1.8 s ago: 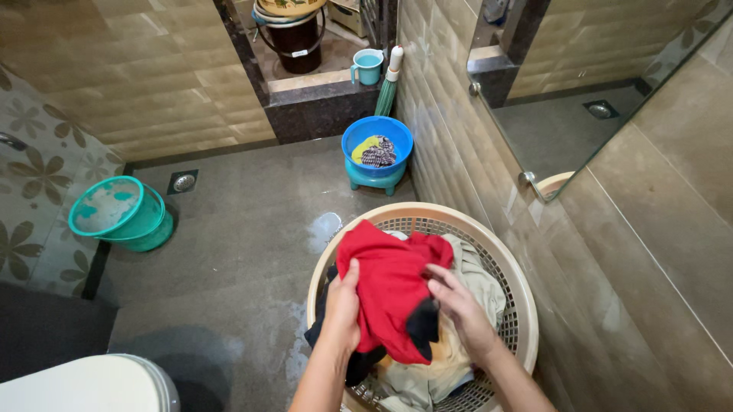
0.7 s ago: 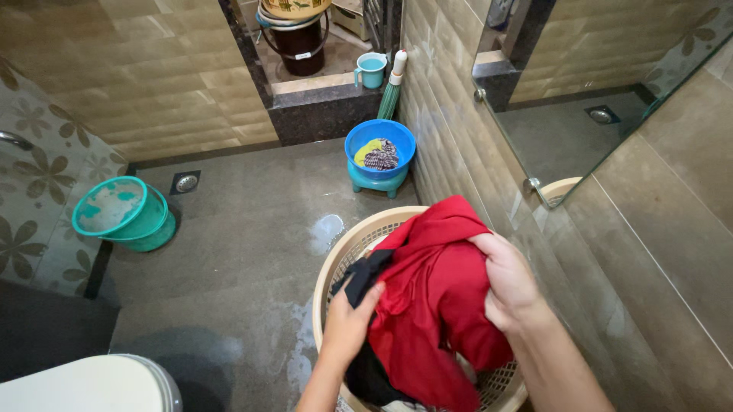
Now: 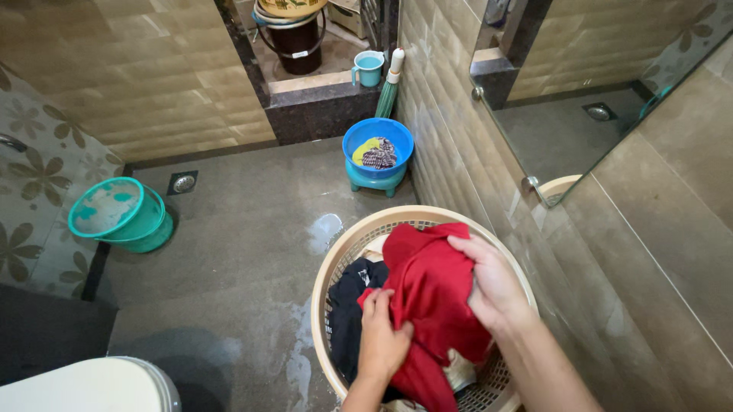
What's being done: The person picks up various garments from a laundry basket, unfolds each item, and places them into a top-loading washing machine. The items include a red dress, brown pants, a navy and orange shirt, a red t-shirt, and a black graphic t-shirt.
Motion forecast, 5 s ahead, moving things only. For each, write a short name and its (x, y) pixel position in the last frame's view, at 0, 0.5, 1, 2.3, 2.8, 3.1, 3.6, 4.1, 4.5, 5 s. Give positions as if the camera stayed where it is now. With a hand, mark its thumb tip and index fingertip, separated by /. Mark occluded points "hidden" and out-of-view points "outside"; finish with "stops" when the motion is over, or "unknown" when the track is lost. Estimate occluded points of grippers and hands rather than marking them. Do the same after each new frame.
red shorts with black lining: (429, 303) (416, 328) (383, 309) (359, 291) (395, 323) (388, 332) (392, 320) (396, 324) (414, 303) (417, 305)
left hand: (408, 317)/(389, 288) (401, 292)/(374, 260) (335, 278)/(327, 267) (248, 185)/(255, 195) (387, 298)/(394, 263) (407, 295)/(409, 279) (402, 256)/(400, 261) (425, 255)/(428, 245) (320, 248)/(328, 239) (269, 239)/(275, 223)
right hand: (456, 241)/(444, 230) (409, 261)/(412, 229) (407, 297)/(400, 281) (451, 309)/(454, 294) (438, 300)/(442, 286) (465, 281)/(448, 278) (451, 306)/(438, 280) (428, 281)/(443, 262) (520, 262)/(515, 237) (546, 265)/(541, 240)

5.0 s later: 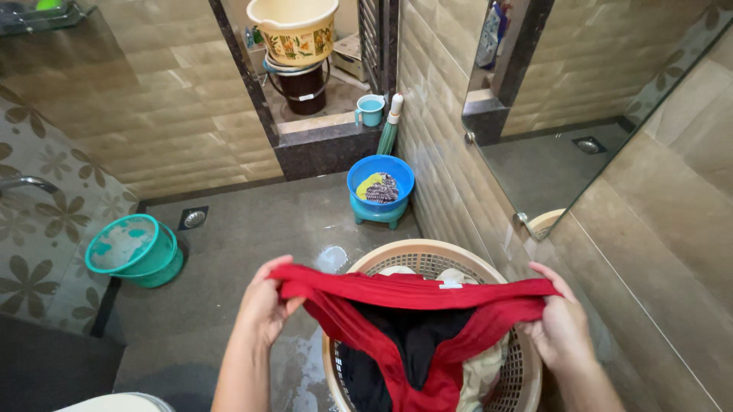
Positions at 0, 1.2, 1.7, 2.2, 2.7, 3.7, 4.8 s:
red shorts with black lining: (421, 332) (422, 312) (426, 291) (409, 240) (396, 258) hidden hidden
left hand: (281, 271)/(286, 256) (244, 262)/(240, 257) (243, 215)/(287, 212) (257, 172)/(286, 165) (212, 170)/(255, 160) unknown
right hand: (541, 290)/(534, 266) (558, 277)/(557, 259) (596, 225)/(553, 212) (589, 171)/(549, 155) (597, 148)/(544, 123) unknown

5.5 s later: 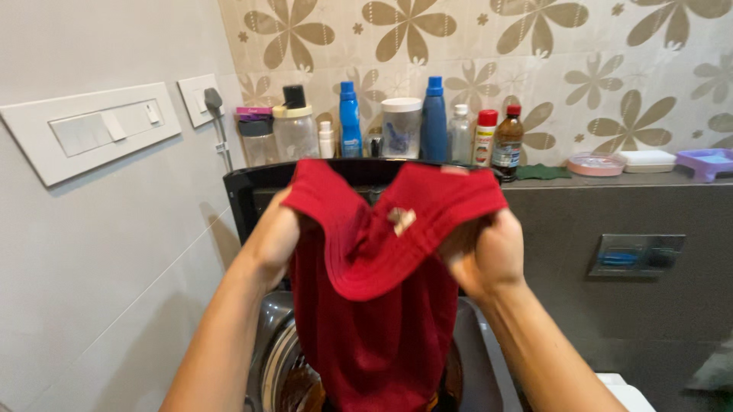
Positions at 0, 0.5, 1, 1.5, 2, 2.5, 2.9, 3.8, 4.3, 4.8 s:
red shorts with black lining: (378, 286) (367, 354) (369, 377) (377, 396) (375, 404) (372, 406) (396, 401) stops
left hand: (311, 182)/(339, 185) (298, 292)/(321, 296) (315, 331)/(328, 339) (319, 354)/(322, 360) (321, 361)/(324, 384) (325, 360)/(320, 369) (348, 326)/(336, 319) (427, 322)/(397, 281) (533, 339)/(506, 285) outside/(716, 341)
right hand: (486, 183)/(446, 168) (453, 278)/(423, 273) (425, 319)/(404, 318) (425, 332)/(414, 336) (417, 334)/(410, 342) (406, 344)/(414, 343) (408, 339)/(417, 312) (478, 342)/(495, 300) (608, 384)/(644, 340) outside

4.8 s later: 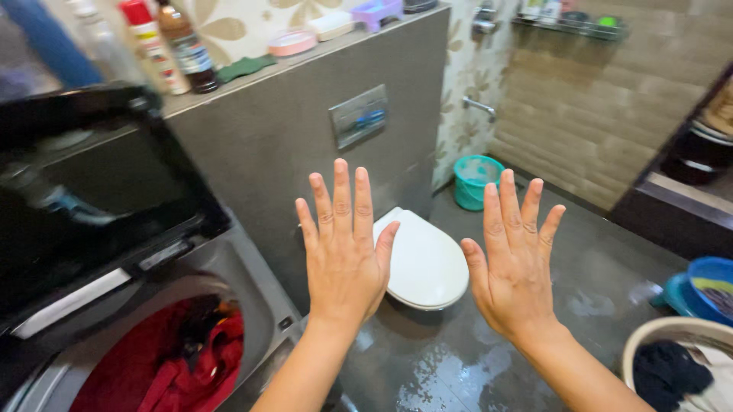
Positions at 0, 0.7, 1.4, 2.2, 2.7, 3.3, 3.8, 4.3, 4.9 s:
black graphic t-shirt: (667, 372) (667, 372) (667, 372) (667, 372) (667, 372) (682, 371) (683, 372) (719, 390) outside
left hand: (398, 225)/(359, 170) (633, 240)/(615, 167) outside outside outside (669, 385)/(660, 353) (664, 373)/(656, 360) outside (674, 389)/(679, 381)
right hand: (466, 241)/(493, 186) (690, 278)/outside outside outside outside outside outside outside/(728, 399) outside

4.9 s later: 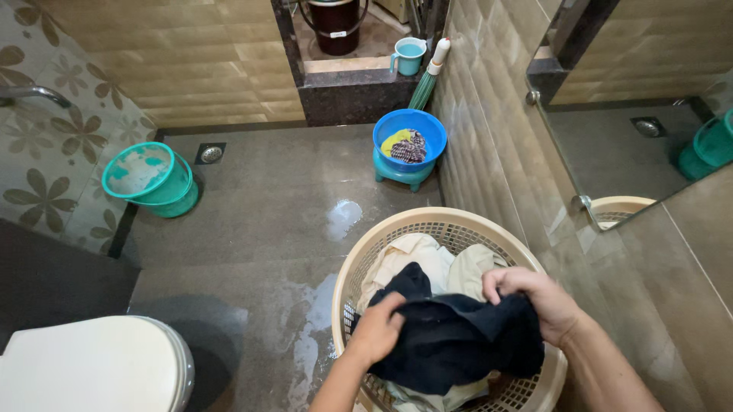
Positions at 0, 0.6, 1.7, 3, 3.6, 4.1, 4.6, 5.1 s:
black graphic t-shirt: (449, 338) (447, 328) (473, 264) (438, 274) (445, 271) (463, 261) (507, 231) (522, 284)
left hand: (400, 315)/(400, 298) (350, 305)/(365, 286) (358, 208)/(366, 194) (372, 251)/(377, 239) (333, 197)/(338, 181) (359, 178)/(363, 175) (386, 119)/(397, 130) (346, 37)/(370, 95)
right hand: (499, 290)/(495, 301) (514, 279)/(508, 276) (643, 231)/(614, 214) (546, 219)/(542, 205) (608, 214)/(603, 204) (614, 222)/(611, 194) (712, 147)/(684, 138) outside

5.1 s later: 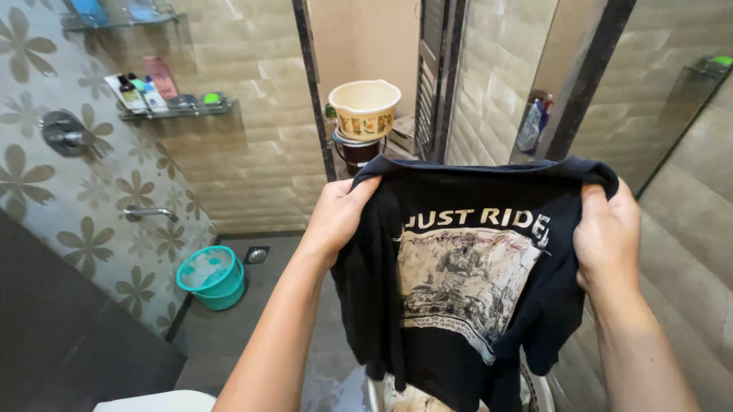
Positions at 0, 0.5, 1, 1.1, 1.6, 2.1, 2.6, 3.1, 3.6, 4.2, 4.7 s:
black graphic t-shirt: (460, 275) (433, 269) (310, 287) (272, 301) outside hidden hidden hidden hidden hidden outside
left hand: (375, 174)/(385, 197) (315, 156)/(329, 193) (99, 166)/(180, 191) outside/(115, 191) unknown
right hand: (589, 177)/(576, 168) (574, 130)/(553, 116) (433, 86)/(406, 89) (387, 79)/(359, 86) outside unknown

